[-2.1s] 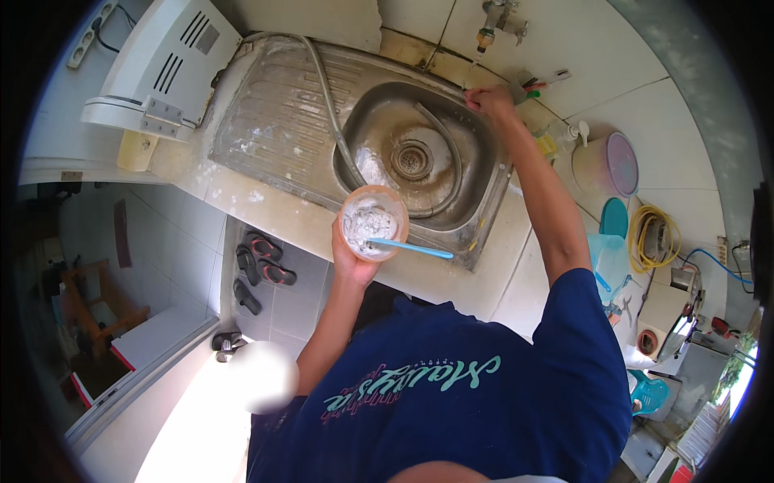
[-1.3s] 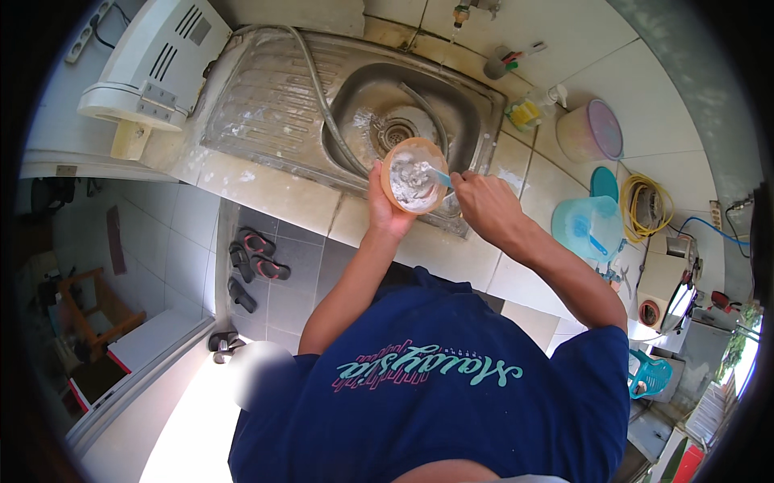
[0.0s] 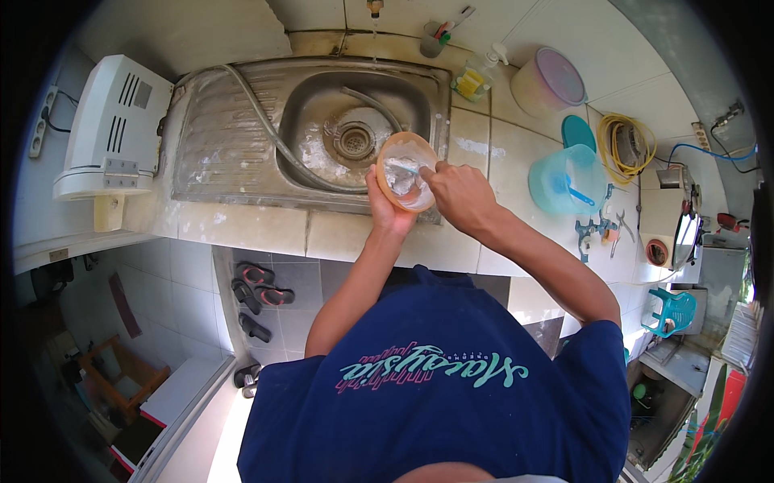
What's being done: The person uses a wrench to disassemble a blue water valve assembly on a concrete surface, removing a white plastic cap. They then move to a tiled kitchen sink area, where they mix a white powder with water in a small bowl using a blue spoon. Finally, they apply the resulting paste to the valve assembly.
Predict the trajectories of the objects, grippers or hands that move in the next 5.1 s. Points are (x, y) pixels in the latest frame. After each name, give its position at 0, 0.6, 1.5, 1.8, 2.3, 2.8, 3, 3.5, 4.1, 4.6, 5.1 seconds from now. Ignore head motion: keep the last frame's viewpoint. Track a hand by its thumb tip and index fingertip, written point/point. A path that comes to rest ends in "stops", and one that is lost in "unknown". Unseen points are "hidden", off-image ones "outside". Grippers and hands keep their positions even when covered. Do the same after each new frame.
orange mixing bowl: (406, 173) (405, 179) (527, 259) (540, 281) (559, 279) (566, 263) (570, 254) (570, 247) (574, 250) (583, 249) (586, 244)
light blue mixing spatula: (420, 173) (407, 199) (529, 291) (545, 314) (586, 279) (582, 272) (577, 273) (583, 260) (585, 272) (602, 245) (601, 256)
left hand: (370, 165)/(395, 153) (371, 166)/(397, 156) (516, 240)/(532, 239) (534, 260)/(549, 263) (564, 256)/(569, 263) (562, 240)/(570, 245) (567, 233)/(576, 238) (563, 231)/(571, 229) (566, 236)/(574, 230) (576, 233)/(581, 228) (578, 227)/(587, 224)
right hand: (438, 189)/(441, 188) (432, 215)/(432, 208) (533, 312)/(535, 304) (548, 329)/(548, 330) (593, 295)/(591, 289) (584, 292)/(583, 281) (583, 291)/(583, 287) (590, 274)/(589, 274) (594, 280)/(593, 274) (609, 260)/(606, 250) (605, 273)/(605, 255)

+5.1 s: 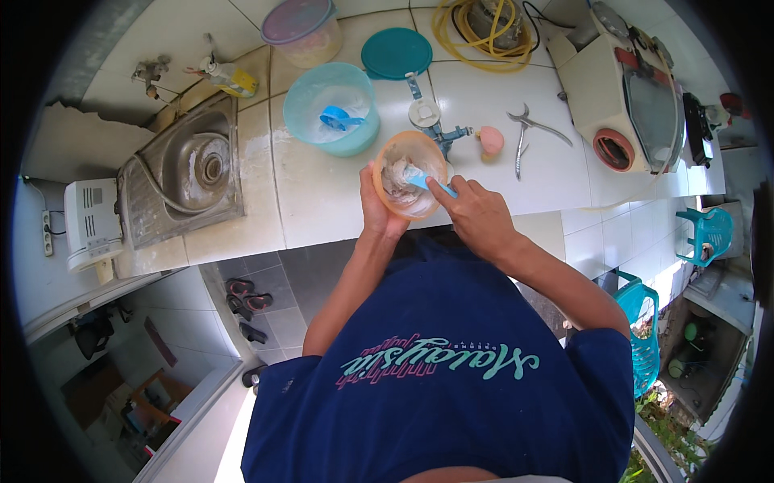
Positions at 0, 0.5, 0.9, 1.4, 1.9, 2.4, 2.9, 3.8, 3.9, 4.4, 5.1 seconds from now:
orange mixing bowl: (410, 175) (405, 176) (395, 171) (398, 174) (379, 161) (375, 160) (405, 176) (361, 226) (361, 227) (363, 224) (361, 205)
light blue mixing spatula: (429, 184) (425, 206) (420, 180) (409, 212) (411, 199) (432, 226) (436, 212) (461, 186) (462, 186) (468, 191) (481, 202)
left hand: (370, 160)/(401, 148) (362, 157)/(394, 147) (351, 159)/(383, 145) (358, 157)/(388, 144) (339, 156)/(369, 134) (337, 157)/(365, 131) (367, 165)/(398, 148) (332, 229)/(348, 208) (332, 229)/(349, 208) (333, 227)/(350, 207) (333, 207)/(351, 188)
right hand: (457, 206)/(436, 179) (443, 207)/(436, 202) (447, 213)/(435, 189) (423, 224)/(411, 205) (434, 225)/(422, 196) (451, 238)/(440, 229) (472, 224)/(456, 211) (474, 205)/(470, 189) (475, 206)/(471, 190) (479, 209)/(475, 192) (492, 214)/(489, 198)

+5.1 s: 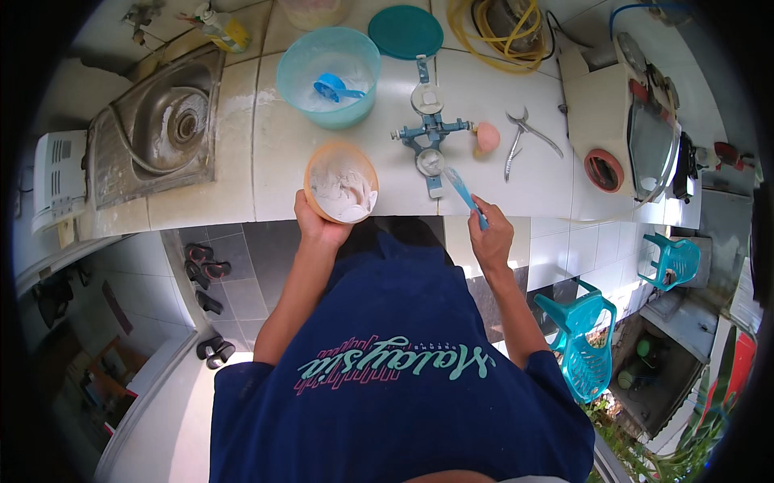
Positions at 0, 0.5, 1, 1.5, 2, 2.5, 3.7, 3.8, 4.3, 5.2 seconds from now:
orange mixing bowl: (341, 182) (340, 192) (338, 197) (332, 203) (333, 202) hidden (359, 179) (356, 178) (347, 167) (317, 180)
light blue mixing spatula: (466, 197) (455, 186) (457, 176) (445, 171) (446, 175) (450, 176) (400, 216) (401, 209) (396, 209) (453, 186)
left hand: (312, 181)/(332, 163) (311, 195)/(331, 176) (310, 199)/(329, 179) (305, 206)/(322, 185) (305, 205)/(323, 184) unknown
right hand: (475, 211)/(475, 195) (469, 206)/(464, 190) (469, 192)/(465, 176) (461, 191)/(454, 174) (463, 191)/(456, 175) (470, 198)/(462, 182) (417, 226)/(401, 223) (418, 222)/(402, 217) (434, 226)/(418, 209) (455, 210)/(459, 192)

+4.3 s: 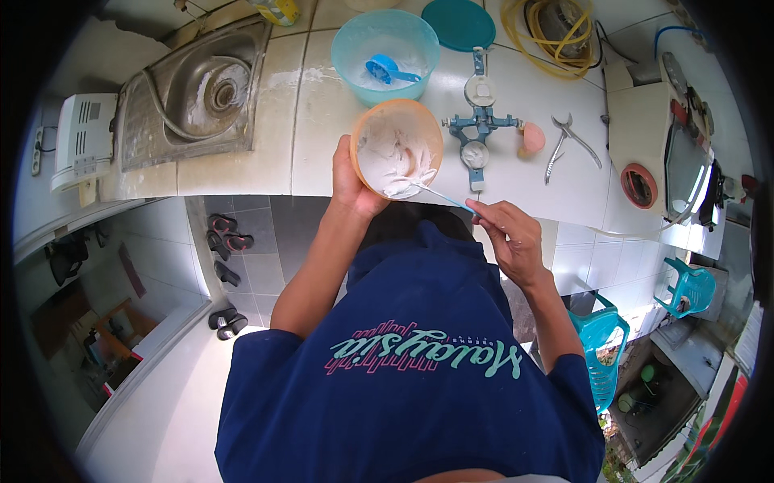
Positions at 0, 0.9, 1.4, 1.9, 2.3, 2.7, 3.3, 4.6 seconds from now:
orange mixing bowl: (397, 149) (359, 160) (357, 164) (363, 157) (372, 153) (354, 169) (364, 181) (391, 162)
light blue mixing spatula: (444, 197) (496, 182) (492, 182) (461, 197) (486, 198) (500, 174) (499, 172) (436, 180)
left hand: (358, 126)/(392, 117) (334, 149)/(357, 140) (334, 148)/(360, 143) (340, 142)/(367, 137) (346, 138)/(372, 135) (332, 155)/(357, 148) (339, 166)/(362, 159) (350, 140)/(382, 127)
right hand: (479, 219)/(466, 199) (496, 206)/(501, 189) (488, 206)/(496, 189) (465, 218)/(470, 196) (492, 216)/(493, 197) (514, 195)/(510, 180) (512, 194)/(509, 179) (457, 200)/(452, 188)

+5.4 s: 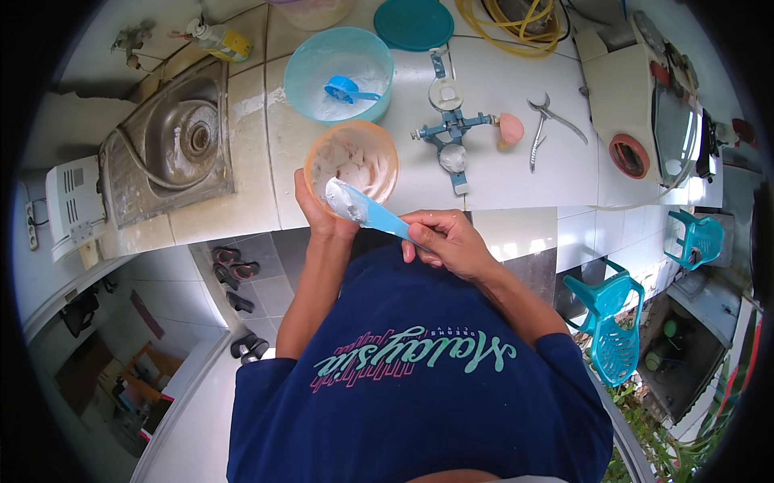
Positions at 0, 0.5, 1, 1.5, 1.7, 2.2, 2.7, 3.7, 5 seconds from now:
orange mixing bowl: (351, 169) (356, 161) (371, 159) (342, 197) (341, 199) (337, 204) (333, 213) hidden (333, 217)
light blue mixing spatula: (381, 219) (436, 197) (453, 174) (470, 102) (468, 98) (472, 104) (477, 105) (484, 120) (473, 126)
left hand: (302, 165)/(331, 144) (306, 153)/(340, 128) (323, 158)/(347, 138) (303, 199)/(324, 177) (303, 202)/(324, 180) (300, 206)/(321, 184) (296, 217)/(314, 193) unknown
right hand: (408, 231)/(390, 215) (466, 216)/(453, 195) (475, 182)/(459, 176) (488, 129)/(481, 108) (490, 129)/(484, 108) (496, 127)/(490, 110) (496, 127)/(489, 111) (501, 141)/(497, 127) (493, 149)/(489, 133)

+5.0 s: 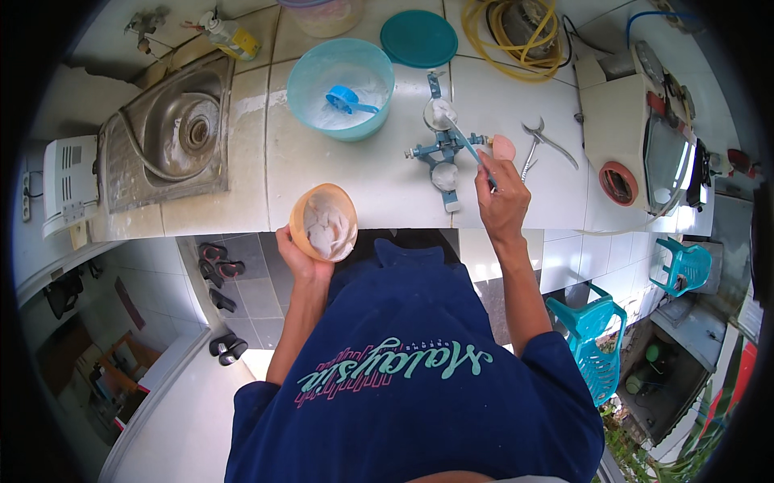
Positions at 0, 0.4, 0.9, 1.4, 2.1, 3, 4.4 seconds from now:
orange mixing bowl: (323, 223) (323, 223) (322, 223) (322, 222) (336, 202) (334, 190) (304, 194)
light blue mixing spatula: (467, 146) (463, 147) (464, 147) (464, 145) (404, 192) (366, 236) (474, 134)
left hand: (288, 224)/(308, 204) (287, 224)/(308, 203) (287, 225)/(306, 204) (287, 224)/(306, 203) (290, 195)/(322, 174) (290, 187)/(316, 162) (258, 195)/(275, 166)
right hand: (484, 170)/(481, 154) (481, 170)/(478, 153) (481, 170)/(478, 152) (483, 169)/(479, 153) (442, 209)/(427, 184) (391, 239)/(372, 236) (487, 153)/(488, 134)

